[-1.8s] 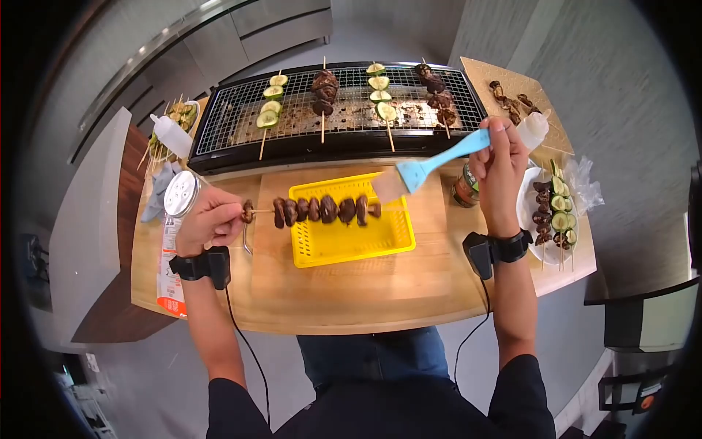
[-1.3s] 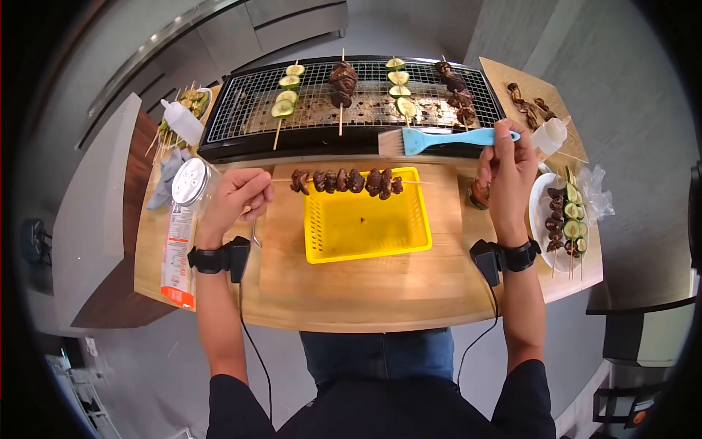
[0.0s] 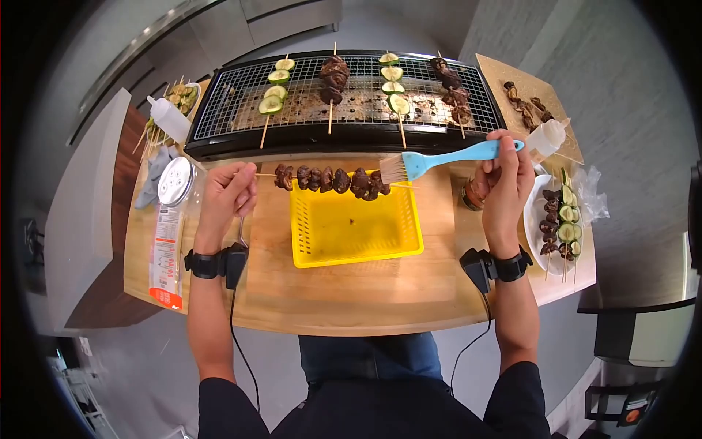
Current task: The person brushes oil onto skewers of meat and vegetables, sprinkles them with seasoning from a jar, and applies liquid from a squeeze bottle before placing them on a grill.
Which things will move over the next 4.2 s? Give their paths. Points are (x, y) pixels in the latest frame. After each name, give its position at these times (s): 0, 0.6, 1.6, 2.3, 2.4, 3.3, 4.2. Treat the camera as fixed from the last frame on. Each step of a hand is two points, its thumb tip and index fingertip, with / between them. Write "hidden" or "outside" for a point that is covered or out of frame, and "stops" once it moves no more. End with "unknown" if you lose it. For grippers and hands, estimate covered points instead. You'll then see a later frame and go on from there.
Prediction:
light blue basting brush: (448, 157) (436, 154) (393, 160) (379, 164) (385, 157) (371, 170) (382, 168)
left hand: (249, 165)/(250, 193) (246, 167)/(253, 193) (249, 166)/(258, 186) (254, 170)/(261, 187) (253, 170)/(262, 186) (255, 172)/(262, 187) (260, 175)/(266, 184)
right hand: (509, 138)/(488, 138) (499, 144)/(480, 139) (457, 155)/(440, 145) (450, 162)/(427, 149) (452, 161)/(430, 147) (435, 172)/(419, 156) (452, 163)/(431, 151)

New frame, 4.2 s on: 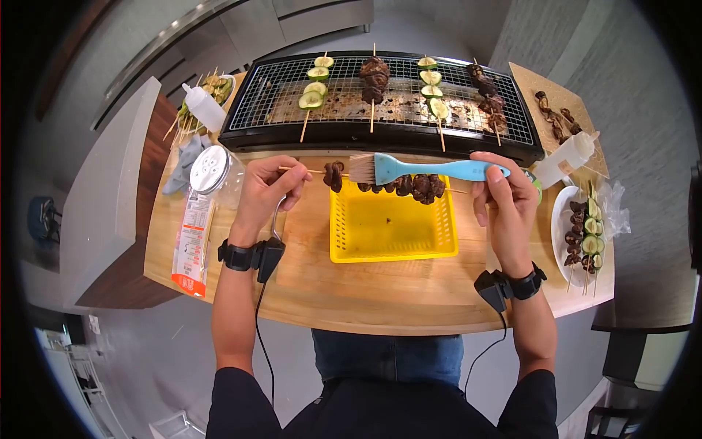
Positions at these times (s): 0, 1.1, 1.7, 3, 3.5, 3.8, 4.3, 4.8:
light blue basting brush: (426, 169) (443, 162) (447, 166) (473, 171) (503, 172) (487, 160) (486, 170) (486, 160)
left hand: (301, 168)/(307, 178) (299, 165)/(306, 179) (303, 162)/(307, 183) (300, 160)/(300, 190) (298, 158)/(300, 189) (297, 157)/(302, 188) (295, 156)/(301, 186) (290, 157)/(300, 179)
right hand: (492, 169)/(472, 156) (501, 159)/(484, 151) (490, 161)/(480, 159) (525, 154)/(508, 156) (558, 156)/(541, 159) (548, 155)/(529, 154) (543, 152)/(523, 156) (546, 151)/(527, 150)

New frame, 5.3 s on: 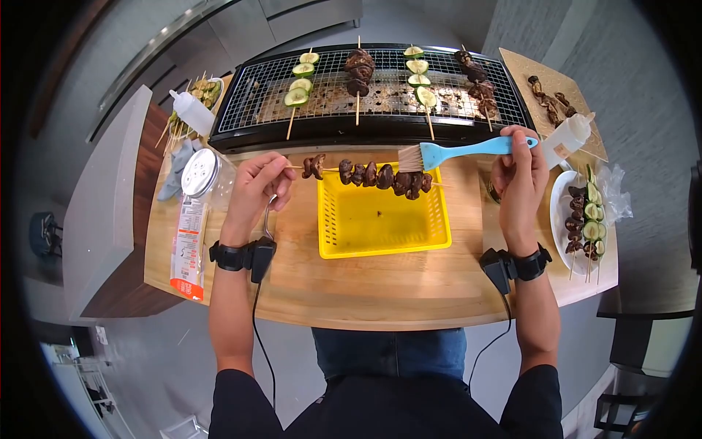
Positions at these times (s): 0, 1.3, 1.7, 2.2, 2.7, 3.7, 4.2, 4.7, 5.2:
light blue basting brush: (465, 150) (451, 191) (432, 201) (398, 235) stops
seasoning jar with green label: (494, 189) (494, 189) (494, 189) (516, 183) (511, 178) (501, 50) (508, 42) (482, 46) (442, 51)
left hand: (280, 159)/(290, 176) (282, 153)/(295, 178) (279, 150)/(290, 177) (272, 147)/(287, 174) (264, 142)/(284, 172) (277, 149)/(279, 175) stops
right hand: (521, 132)/(502, 136) (500, 142)/(490, 151) (468, 168)/(461, 170) (528, 165)/(532, 152) (500, 201)/(521, 152) (494, 82)/(497, 35) (494, 52)/(513, 38) (474, 58)/(492, 38) (436, 64)/(455, 48)

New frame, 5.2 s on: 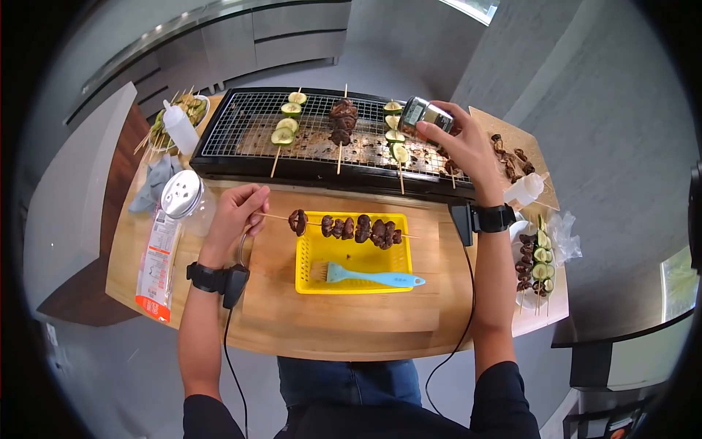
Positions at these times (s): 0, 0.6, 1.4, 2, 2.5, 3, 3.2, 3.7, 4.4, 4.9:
seasoning jar with green label: (426, 119) (418, 105) (423, 108) (481, 110) (502, 116) (488, 120) (486, 120) (485, 115) (456, 130) (432, 134)
right hand: (418, 129)/(435, 113) (414, 114)/(427, 95) (420, 112)/(429, 94) (475, 114)/(492, 97) (501, 106)/(511, 102) (485, 115)/(501, 107) (485, 114)/(503, 104) (480, 115)/(500, 102) (464, 112)/(470, 108) (438, 121)/(442, 117)

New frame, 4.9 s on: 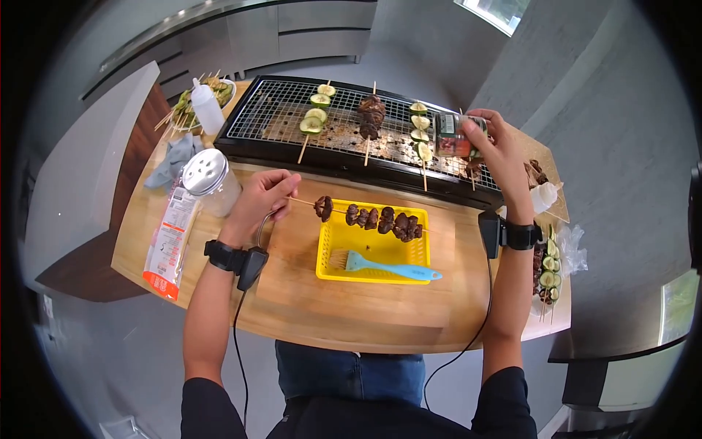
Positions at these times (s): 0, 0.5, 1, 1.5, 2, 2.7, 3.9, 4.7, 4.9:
seasoning jar with green label: (460, 135) (400, 107) (325, 71) (378, 143) (362, 185) (409, 184) (388, 192) (439, 202) (442, 191)
right hand: (466, 124)/(469, 121) (403, 120)/(407, 85) (334, 91)/(329, 57) (386, 156)/(388, 107) (370, 202)/(375, 150) (413, 189)/(421, 145) (402, 213)/(402, 164) (446, 218)/(456, 173) (449, 205)/(462, 162)

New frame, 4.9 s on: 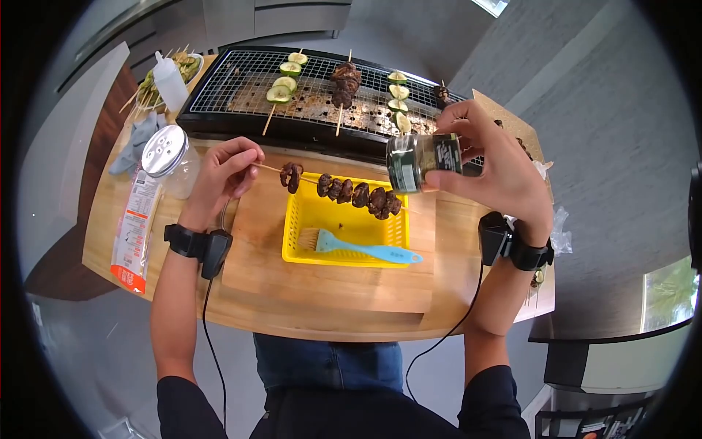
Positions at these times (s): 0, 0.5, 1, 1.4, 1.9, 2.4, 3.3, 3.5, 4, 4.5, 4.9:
light blue basting brush: (359, 249) (359, 249) (359, 249) (359, 249) (359, 249) (359, 249) (359, 249) (359, 249) (361, 233) (368, 156) (363, 150)
seasoning jar with green label: (424, 162) (435, 113) (480, 93) (466, 132) (472, 184) (461, 192) (468, 191) (470, 191) (470, 191) hidden hidden
right hand: (432, 179)/(449, 131) (460, 99)/(438, 87) (515, 100)/(461, 71) (458, 159)/(469, 101) (473, 194)/(480, 160) (460, 202)/(474, 172) (426, 236)/(434, 217) (412, 259)/(416, 240) (400, 239)/(393, 224) (412, 141)/(403, 140) (404, 144)/(397, 140)

